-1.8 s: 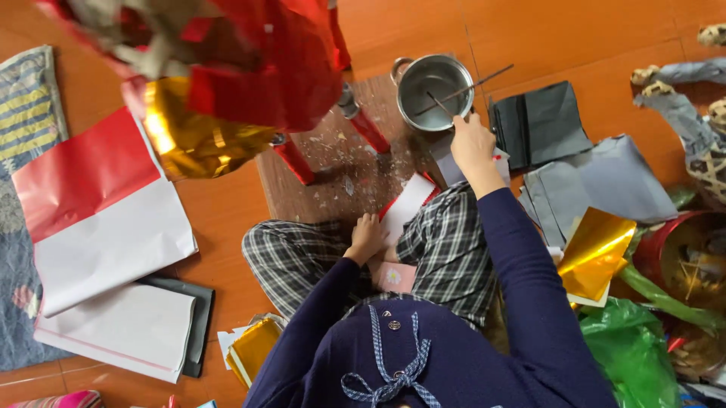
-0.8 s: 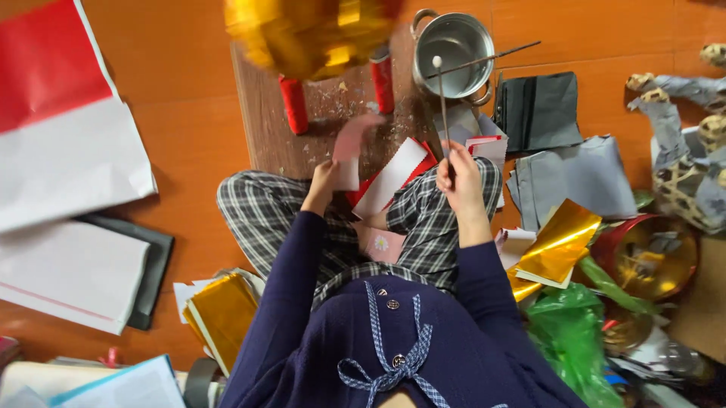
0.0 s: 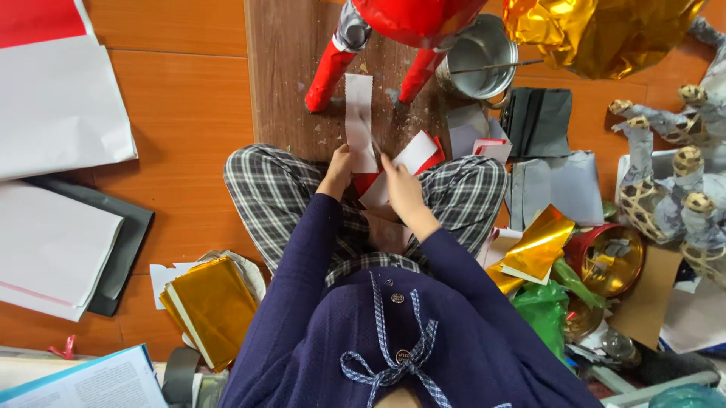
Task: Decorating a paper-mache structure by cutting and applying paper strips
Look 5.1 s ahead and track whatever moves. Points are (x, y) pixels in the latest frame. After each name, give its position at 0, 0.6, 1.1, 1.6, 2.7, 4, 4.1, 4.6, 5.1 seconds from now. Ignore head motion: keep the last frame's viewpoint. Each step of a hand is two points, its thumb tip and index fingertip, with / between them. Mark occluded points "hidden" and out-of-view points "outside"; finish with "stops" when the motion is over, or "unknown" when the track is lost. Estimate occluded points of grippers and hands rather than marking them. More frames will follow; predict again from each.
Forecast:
thin wooden glue stick: (374, 145) (373, 194) (396, 170) (382, 103) (383, 121) (486, 88) stops
red paper strip with white back: (360, 122) (360, 120) (361, 121) (362, 125) (356, 130) (408, 124) (415, 141) outside hidden
left hand: (359, 153)/(361, 145) (349, 140)/(350, 137) (353, 140)/(354, 138) (352, 143)/(351, 141) (352, 151)/(351, 149) (384, 123)/(384, 120) (391, 140)/(373, 95) unknown
right hand: (391, 177)/(384, 153) (399, 227)/(389, 213) (416, 210)/(409, 192) (397, 147)/(391, 125) (400, 161)/(392, 137) (438, 144)/(438, 140) (459, 149)/(458, 152) unknown

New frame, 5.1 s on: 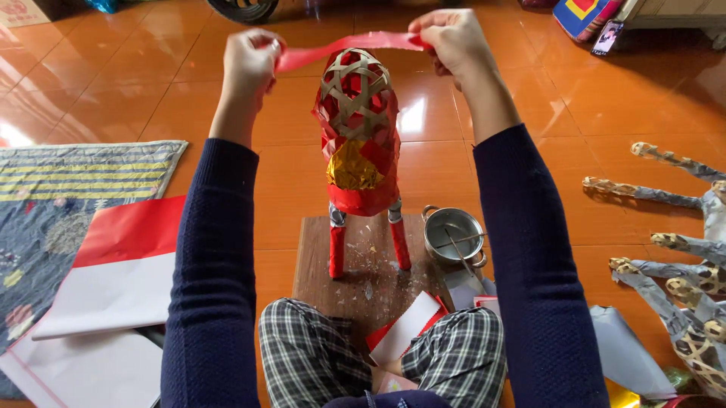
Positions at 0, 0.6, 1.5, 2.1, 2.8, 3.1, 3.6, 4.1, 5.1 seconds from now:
thin wooden glue stick: (463, 256) (463, 256) (463, 256) (463, 256) (463, 256) (463, 256) (463, 256) (453, 256) (428, 287)
red paper strip with white back: (354, 43) (353, 45) (359, 49) (389, 114) hidden hidden hidden hidden hidden
red paper strip with white back: (405, 328) (405, 328) (405, 328) (405, 328) (405, 328) (405, 328) (405, 328) (404, 317) (374, 286)
left hand: (277, 44)/(287, 46) (295, 79)/(308, 79) (319, 92)/(330, 92) (330, 104)/(335, 87) (303, 139)/(327, 110) (301, 197)/(318, 184) (392, 351)/(382, 339) (380, 339)/(380, 331) (372, 310)/(374, 308)
right hand: (422, 37)/(409, 35) (407, 74)/(396, 73) (405, 98)/(389, 94) (392, 109)/(383, 106) (413, 144)/(389, 120) (450, 192)/(420, 176) (433, 284)/(434, 287) (457, 265)/(455, 259) (439, 319)/(433, 311)

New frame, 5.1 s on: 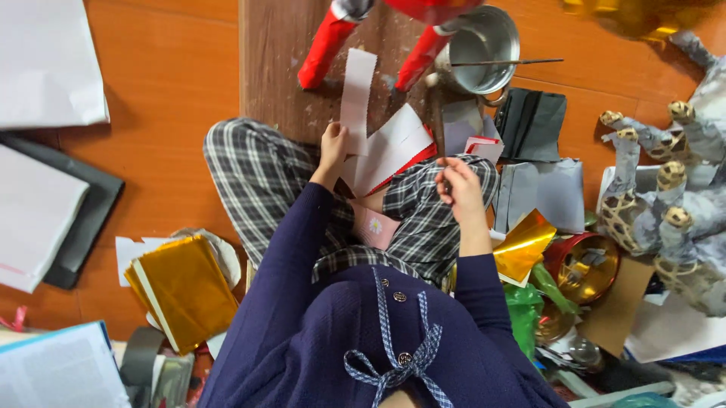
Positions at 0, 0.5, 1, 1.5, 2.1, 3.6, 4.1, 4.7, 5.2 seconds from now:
thin wooden glue stick: (439, 125) (366, 83) (370, 170) (375, 173) (364, 81) (528, 74) outside stops
red paper strip with white back: (357, 102) (352, 108) (353, 105) (351, 106) (353, 105) (383, 127) (423, 142) hidden hidden
left hand: (346, 128)/(346, 124) (357, 147)/(351, 136) (348, 137)/(349, 134) (346, 134)/(345, 130) (345, 133)/(345, 129) (359, 121)/(361, 115) (381, 121)/(366, 76) unknown
right hand: (445, 168)/(438, 156) (388, 129)/(382, 110) (394, 212)/(385, 198) (397, 217)/(390, 201) (376, 128)/(371, 106) (475, 106)/(487, 81) (438, 130)/(441, 132) unknown

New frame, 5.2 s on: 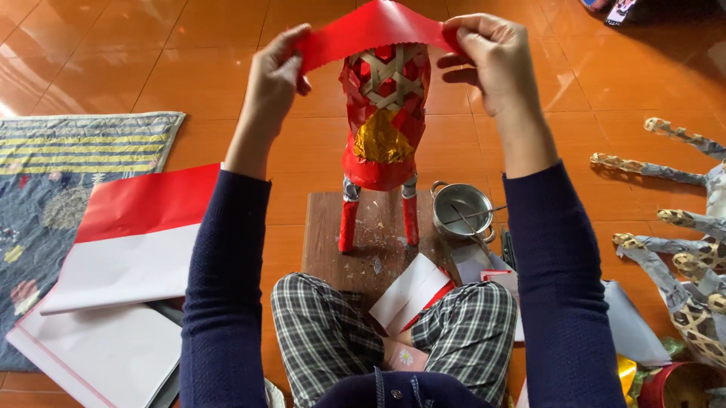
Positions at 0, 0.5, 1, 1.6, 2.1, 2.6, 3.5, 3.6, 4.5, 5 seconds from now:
thin wooden glue stick: (471, 229) (471, 229) (471, 229) (471, 229) (471, 229) (471, 229) (471, 229) (435, 193) (432, 217) (379, 256)
red paper strip with white back: (380, 27) (377, 31) (385, 34) (384, 43) (382, 48) (382, 51) hidden hidden hidden hidden
red paper strip with white back: (408, 291) (408, 291) (408, 291) (408, 291) (408, 291) (408, 291) (408, 291) (408, 291) (388, 279) (386, 283)
left hand: (299, 57)/(308, 26) (306, 62)/(312, 29) (313, 64)/(324, 40) (345, 78)/(351, 49) (347, 79)/(348, 50) (339, 88)/(344, 63) (328, 182)/(324, 169) (346, 244)/(340, 237) (385, 310)/(377, 307) (382, 307)/(383, 306)
right hand: (457, 33)/(442, 29) (451, 48)/(438, 32) (447, 56)/(443, 33) (429, 62)/(424, 41) (421, 60)/(414, 39) (420, 80)/(422, 52) unknown

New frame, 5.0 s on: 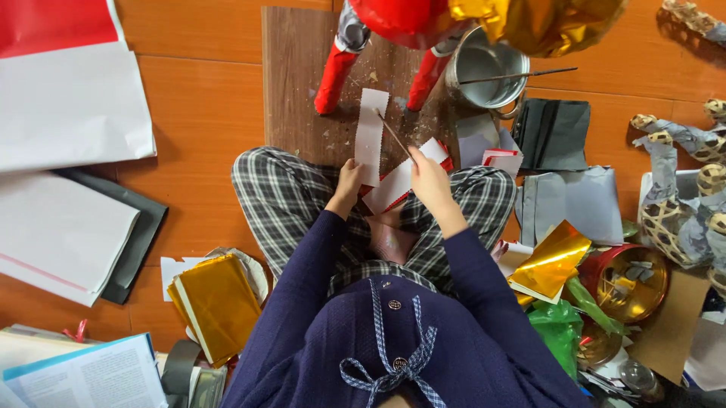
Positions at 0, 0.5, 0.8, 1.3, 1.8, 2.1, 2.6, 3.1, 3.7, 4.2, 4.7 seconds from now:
thin wooden glue stick: (394, 134) (395, 121) (401, 134) (409, 172) (461, 132) (486, 73) (496, 82) stops
red paper strip with white back: (370, 136) (368, 136) (369, 127) (374, 117) (378, 112) (375, 122) (362, 98) (327, 24) (342, 23) (341, 23) outside
left hand: (362, 162)/(362, 159) (363, 170)/(362, 159) (364, 142)/(369, 135) (365, 119)/(369, 109) (365, 112)/(370, 101) (362, 114)/(368, 114) (336, 95)/(354, 103) (350, 68)/(325, 22) (364, 43)/outside (356, 40)/(339, 10) (359, 27)/outside
right hand: (412, 165)/(407, 149) (410, 157)/(406, 138) (418, 171)/(412, 155) (423, 216)/(413, 199) (464, 182)/(462, 164) (477, 118)/(481, 103) (383, 68)/(376, 66) (370, 24)/(368, 18) (391, 12)/(382, 4) (485, 70)/(472, 59) outside

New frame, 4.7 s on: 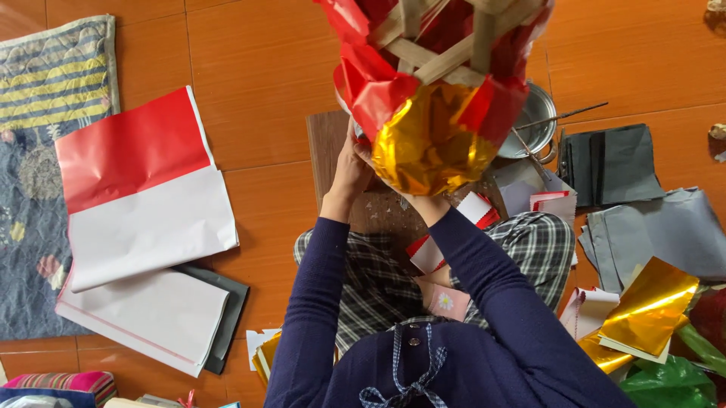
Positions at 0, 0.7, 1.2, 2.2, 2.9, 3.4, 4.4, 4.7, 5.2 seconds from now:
red paper strip with white back: (345, 104) (338, 119) (335, 135) (358, 137) (358, 138) (353, 136) (349, 138) (352, 137) (355, 132)
left hand: (371, 143)/(355, 106) (342, 138)/(286, 104) (334, 133)/(328, 130) (374, 139)/(367, 144) (376, 137)/(353, 119) (373, 134)/(358, 123) (373, 144)/(354, 127) (375, 144)/(361, 127) (353, 155)/(335, 117)
right hand: (363, 128)/(367, 115) (351, 138)/(365, 111) (340, 125)/(351, 115) (353, 163)/(362, 145) (377, 125)/(373, 127) (368, 122)/(379, 103) (332, 119)/(338, 116) (336, 111)/(353, 99) (343, 150)/(346, 115)

